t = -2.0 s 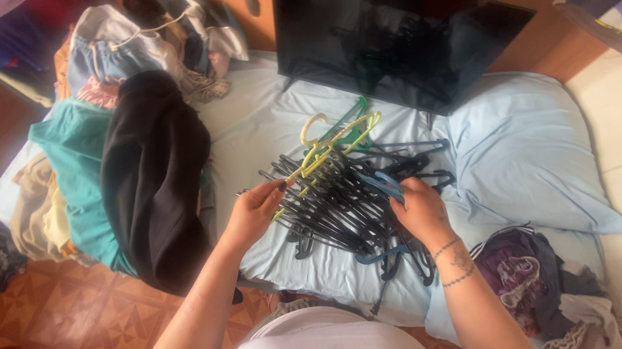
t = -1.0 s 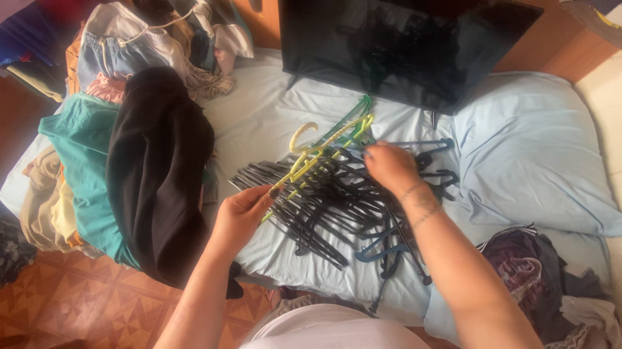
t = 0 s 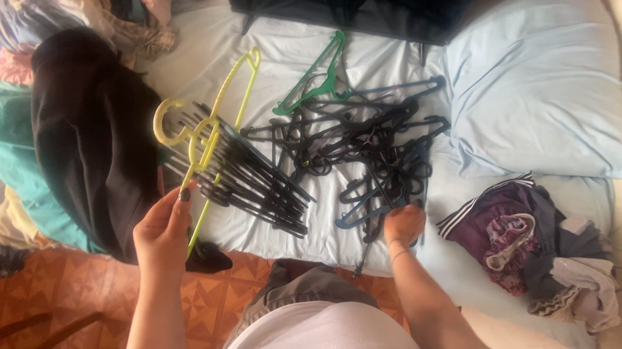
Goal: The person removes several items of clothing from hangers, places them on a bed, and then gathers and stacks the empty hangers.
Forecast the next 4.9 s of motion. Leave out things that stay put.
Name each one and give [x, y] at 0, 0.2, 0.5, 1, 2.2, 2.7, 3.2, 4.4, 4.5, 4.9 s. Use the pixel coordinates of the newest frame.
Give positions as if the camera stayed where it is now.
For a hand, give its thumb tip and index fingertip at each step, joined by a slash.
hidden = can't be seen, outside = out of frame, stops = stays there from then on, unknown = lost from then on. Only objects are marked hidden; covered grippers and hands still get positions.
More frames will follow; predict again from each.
lime-green hanger loaded with dark hangers: [224, 160] [244, 167] [274, 169] [285, 164] [277, 165] [247, 154] [212, 160] [157, 185] [167, 186] [196, 190]
bunch of black and blue hangers: [384, 199] [383, 196] [390, 196] [391, 196] [391, 193] [452, 219] [320, 147] hidden hidden hidden
left hand: [186, 200]/[188, 187] [205, 198]/[209, 187] [233, 195]/[237, 186] [244, 191]/[249, 182] [241, 191]/[246, 184] [210, 171]/[217, 164] [163, 169]/[176, 158] [119, 234]/[126, 221] [126, 237]/[134, 226] [161, 235]/[166, 223]
right hand: [397, 211]/[405, 213] [407, 201]/[414, 206] [397, 203]/[409, 202] [376, 203]/[375, 218] [389, 201]/[389, 203] [453, 244]/[474, 241] [362, 183]/[375, 171] [355, 161]/[356, 169] [361, 157]/[362, 168] [375, 179]/[376, 179]

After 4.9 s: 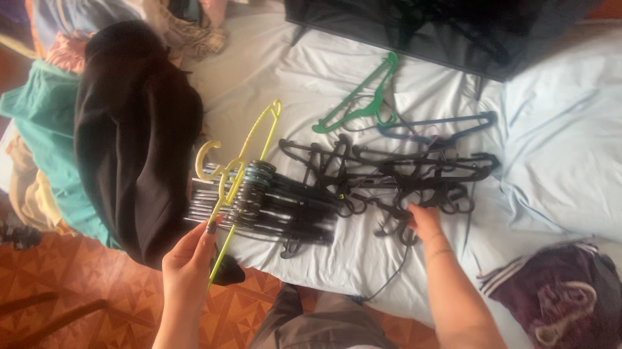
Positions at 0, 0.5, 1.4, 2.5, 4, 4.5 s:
lime-green hanger loaded with dark hangers: [249, 192] [301, 167] [305, 176] [312, 191] [167, 206] [152, 206]
black plastic hanger: [418, 192] [539, 210] [486, 238] [354, 190] hidden hidden
left hand: [212, 232]/[216, 220] [253, 204]/[257, 193] [260, 207]/[264, 196] [265, 228]/[272, 214] [122, 263]/[129, 248] [110, 256]/[120, 245]
right hand: [411, 202]/[412, 202] [523, 210]/[520, 222] [449, 252]/[468, 262] [358, 192]/[364, 181] [374, 165]/[366, 165] [369, 174]/[365, 174]

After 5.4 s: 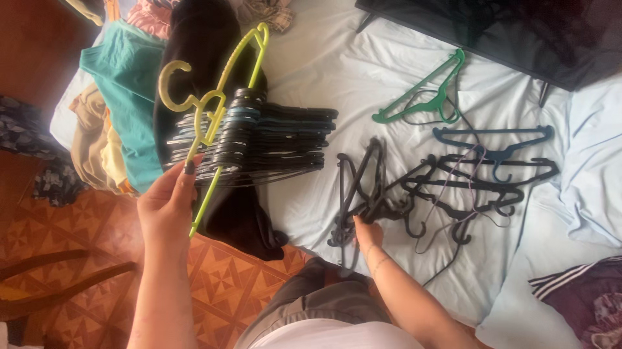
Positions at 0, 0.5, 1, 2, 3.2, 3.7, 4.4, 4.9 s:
lime-green hanger loaded with dark hangers: [236, 131] [239, 153] [246, 153] [305, 172] [301, 133] [314, 144] [321, 135] [324, 140]
black hanger with yellow tag: [379, 206] [379, 206] [379, 206] hidden [444, 194] [491, 197] [340, 233] [345, 216]
thin purple wire hanger: [462, 199] [462, 199] hidden hidden [431, 194] [466, 205] [340, 218] [349, 218]
pair of dark gray hangers: [362, 199] [377, 202] [438, 157] [365, 164] hidden hidden hidden hidden
left hand: [190, 170]/[195, 160] [197, 181]/[202, 170] [201, 186]/[209, 174] [246, 203]/[254, 190] [249, 174]/[250, 163] [263, 178]/[268, 166] [285, 163]/[289, 151] [280, 169]/[285, 154]
right hand: [358, 215]/[362, 226] [379, 222]/[377, 223] [434, 191]/[436, 191] [391, 132]/[384, 107] [440, 198]/[443, 212] [475, 215]/[477, 216] [369, 252]/[373, 242] [312, 232]/[318, 211]

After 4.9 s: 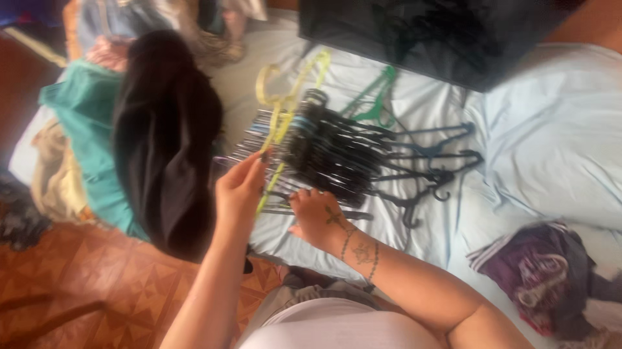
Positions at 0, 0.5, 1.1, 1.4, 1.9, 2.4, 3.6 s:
lime-green hanger loaded with dark hangers: [298, 141] [284, 148] [302, 139] [291, 135] [278, 137] [299, 130] [252, 152]
dark blue plastic hanger: [430, 145] [430, 145] [430, 145] [430, 145] [450, 159] [482, 152] [390, 88]
black hanger with yellow tag: [326, 211] [274, 219] [299, 201] [288, 198] [278, 202] [299, 187] [271, 219]
thin purple wire hanger: [308, 201] [300, 207] [323, 186] [307, 180] [301, 181] [324, 168] hidden
black plastic hanger: [406, 194] [416, 213] [389, 247] [451, 176] [455, 164] [456, 159] [368, 114]
black plastic hanger: [437, 170] [437, 170] [437, 170] [437, 170] [437, 170] [478, 168] [379, 87]
left hand: [264, 164]/[268, 155] [248, 182]/[249, 175] [263, 168]/[263, 161] [252, 171]/[250, 165] [247, 169]/[246, 162] [260, 163]/[260, 158] [219, 188]/[218, 182]
right hand: [297, 224]/[301, 206] [396, 211]/[390, 224] [390, 251]/[385, 259] [433, 176]/[427, 183] [441, 172]/[435, 185] [455, 177]/[450, 185] [372, 123]/[373, 134]

